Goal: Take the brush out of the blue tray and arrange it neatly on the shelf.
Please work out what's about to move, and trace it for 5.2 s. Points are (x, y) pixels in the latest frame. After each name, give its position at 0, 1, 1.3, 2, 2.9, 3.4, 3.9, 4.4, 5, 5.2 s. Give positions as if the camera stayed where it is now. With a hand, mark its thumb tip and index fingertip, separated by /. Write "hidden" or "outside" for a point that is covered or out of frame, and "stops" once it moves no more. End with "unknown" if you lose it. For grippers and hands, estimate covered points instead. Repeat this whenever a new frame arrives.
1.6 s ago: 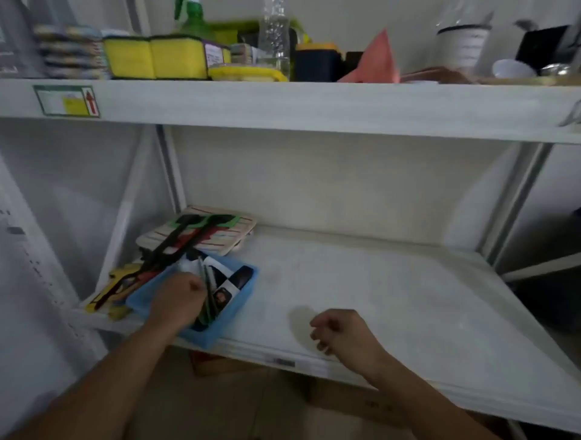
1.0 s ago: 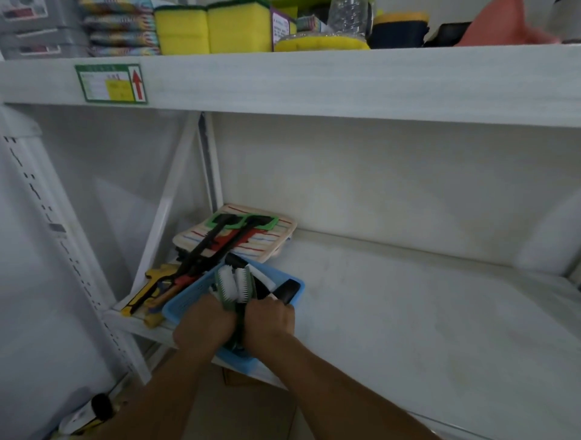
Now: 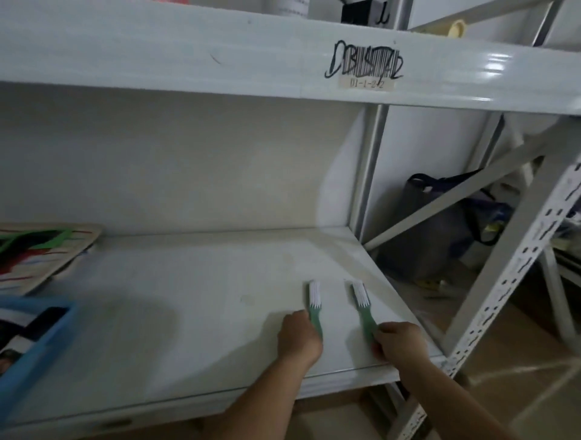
dark green brush with white bristles: hidden outside outside (269, 290) (281, 298) stops
dark green brush with white bristles: hidden outside outside (342, 286) (335, 301) stops
green brush with white bristles: hidden hidden hidden hidden hidden outside outside (249, 287) (253, 305) (253, 305)
green brush with white bristles: hidden hidden hidden hidden hidden outside (122, 284) (331, 278) (318, 276) (318, 276)
left hand: (307, 321)/(308, 319) outside outside (274, 317)/(263, 294) outside outside (19, 326)/outside (240, 309)/(251, 296) (196, 319)/(202, 320) (15, 339)/(17, 359)
right hand: (381, 337)/(374, 337) outside outside (347, 311)/(347, 284) outside outside (130, 304)/(120, 306) (337, 288)/(337, 289) (312, 289)/(299, 283) (213, 297)/(200, 294)

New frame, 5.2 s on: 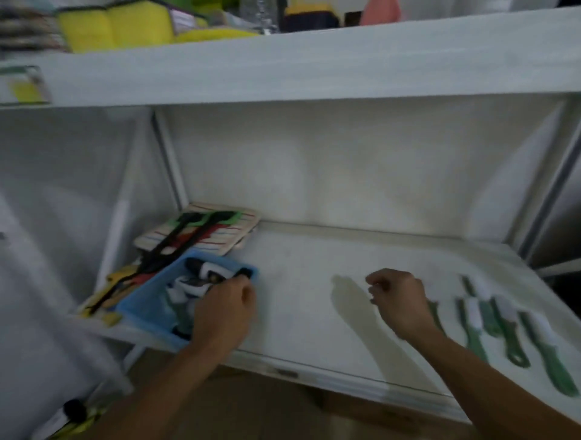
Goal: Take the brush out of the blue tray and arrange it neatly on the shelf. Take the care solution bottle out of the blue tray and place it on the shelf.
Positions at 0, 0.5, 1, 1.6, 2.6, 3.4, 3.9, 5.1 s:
green brush with white bristles: hidden hidden (178, 265) (361, 313) (470, 318) (465, 334) stops
gray-green brush with white bristles: hidden (194, 303) (192, 269) (436, 294) outside hidden hidden hidden
white bottle with black cap: (237, 289) (237, 289) (237, 289) (237, 289) (237, 289) (237, 289) (225, 306) (214, 313)
black and yellow tube: hidden hidden hidden (198, 316) hidden hidden (190, 324) (181, 284)
left hand: (249, 285)/(249, 300) (178, 304)/(176, 309) (194, 288)/(188, 287) (375, 327)/(366, 319) (477, 345)/(475, 343) (194, 285)/(201, 293) (202, 308)/(194, 307) (187, 274)/(195, 275)
right hand: (381, 291)/(369, 286) (197, 309)/(206, 307) (198, 301)/(200, 301) (458, 320)/(446, 322) outside (318, 283)/(311, 270) (229, 303)/(245, 279) (230, 305)/(221, 294)

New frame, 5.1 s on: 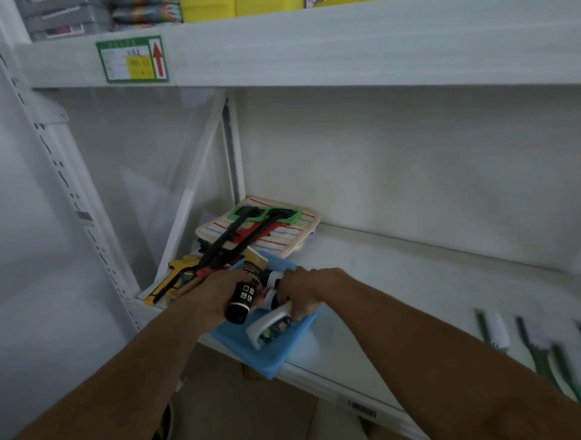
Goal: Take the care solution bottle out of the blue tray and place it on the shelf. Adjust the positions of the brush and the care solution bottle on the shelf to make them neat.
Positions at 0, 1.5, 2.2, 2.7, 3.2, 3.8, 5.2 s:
dark green brush with white bristles: (549, 360) (549, 360) (549, 360) (549, 360) (549, 360) (549, 360) (557, 343)
white bottle with black cap: (273, 324) (490, 349) stops
white bottle with black cap: (273, 296) (273, 296) (265, 300) (374, 235) (413, 278) stops
white bottle with black cap: (272, 279) (272, 279) (269, 273) (498, 211) (469, 290) (476, 293) (476, 293)
black and yellow tube: (245, 289) (425, 325) stops
left hand: (251, 278)/(257, 279) (252, 270)/(257, 271) (253, 305)/(256, 301) (377, 254)/(378, 242) (413, 297)/(407, 300) outside outside/(565, 348)
right hand: (292, 318)/(280, 303) (363, 242)/(358, 247) (284, 288)/(290, 274) (485, 242)/(483, 225) (473, 313)/(469, 306) outside outside

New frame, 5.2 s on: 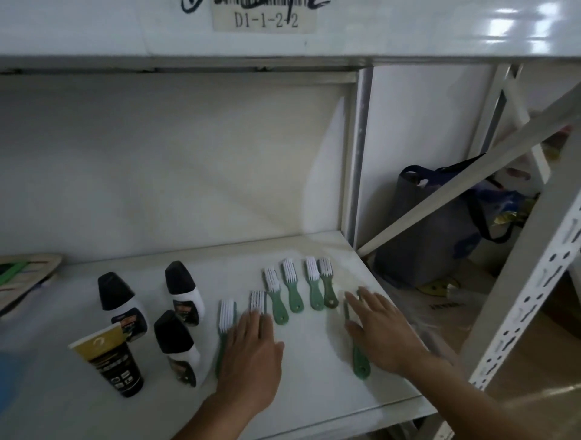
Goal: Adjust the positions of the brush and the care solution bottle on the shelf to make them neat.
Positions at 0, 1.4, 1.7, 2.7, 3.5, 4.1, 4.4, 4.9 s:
green brush with white bristles: (357, 345) (351, 369) (351, 369) (341, 323) (356, 351) stops
dark green brush with white bristles: (258, 308) (303, 394) (303, 394) (315, 373) (320, 351) (320, 352) (314, 353) (312, 348)
dark green brush with white bristles: (328, 281) (338, 269) (340, 275) stops
green brush with white bristles: (224, 332) (224, 332) (224, 332) (224, 332) (224, 332) (253, 370) (263, 361) (275, 358)
green brush with white bristles: (275, 295) (275, 295) (275, 295) (275, 295) (266, 287) (264, 291) stops
left hand: (279, 338)/(266, 309) (312, 304)/(317, 304) (334, 322)/(337, 308) (322, 404)/(319, 361) (268, 344)/(267, 310) (273, 419)/(267, 372) (279, 405)/(269, 359) (291, 404)/(278, 356)
right hand: (347, 317)/(346, 288) (341, 294)/(342, 292) (362, 312)/(358, 305) (342, 347)/(327, 326) (338, 422)/(325, 400) (335, 404)/(319, 386) (324, 403)/(311, 386) (324, 396)/(311, 372)

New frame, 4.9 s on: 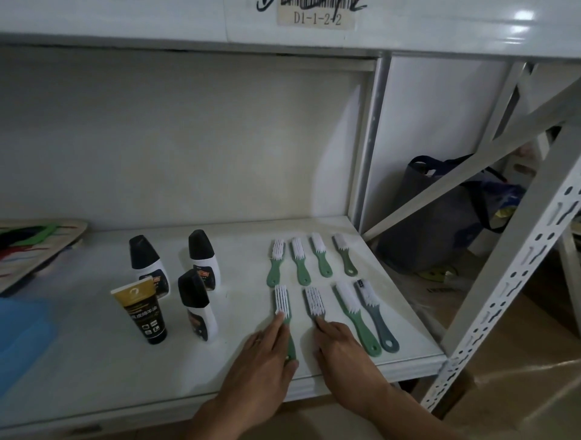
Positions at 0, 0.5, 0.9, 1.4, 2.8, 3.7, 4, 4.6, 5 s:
green brush with white bristles: (356, 318) (356, 318) (356, 318) (356, 318) (356, 318) (351, 323) (352, 316) (346, 310) (346, 308)
gray-green brush with white bristles: (376, 315) (376, 315) (376, 315) (376, 315) (376, 315) (373, 299) (376, 302) (368, 308) (368, 308)
left hand: (297, 357)/(286, 318) (269, 292)/(278, 289) (277, 277)/(277, 271) (283, 278)/(281, 266) (333, 269)/(329, 262) (352, 306)/(345, 280) (332, 288)/(326, 266) (296, 364)/(297, 337) (256, 287)/(261, 269)
right hand: (326, 353)/(315, 333) (322, 292)/(313, 285) (303, 276)/(305, 275) (304, 270)/(305, 268) (346, 269)/(356, 263) (368, 310)/(369, 308) (375, 307)/(377, 303) (370, 353)/(352, 351) (363, 353)/(353, 355)

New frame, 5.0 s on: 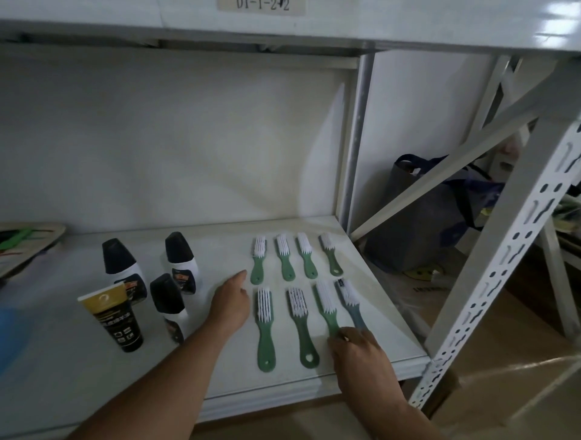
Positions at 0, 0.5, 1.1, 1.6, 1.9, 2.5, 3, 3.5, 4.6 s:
white bottle with black cap: (171, 308) (171, 308) (171, 308) (171, 308) (171, 308) (187, 307) (222, 306) (218, 307) (224, 312)
white bottle with black cap: (124, 270) (124, 270) (124, 270) (124, 270) (124, 270) (124, 270) (124, 270) (124, 270) (143, 268)
black and yellow tube: (114, 318) (114, 318) (114, 318) (114, 318) (114, 318) (123, 316) (157, 317) (158, 318) (168, 323)
left hand: (238, 290)/(243, 271) (240, 289)/(253, 273) (269, 368)/(274, 339) (250, 362)/(261, 347) (87, 378)/(87, 365) (134, 341)/(135, 319) (163, 338)/(167, 320) (162, 345)/(166, 325) (147, 296)/(151, 277)
right hand: (345, 357)/(335, 358) (344, 356)/(333, 355) (349, 356)/(331, 354) (360, 340)/(339, 319) (282, 331)/(278, 312) (176, 341)/(184, 321) (210, 342)/(213, 320) (208, 344)/(208, 320) (191, 276)/(192, 264)

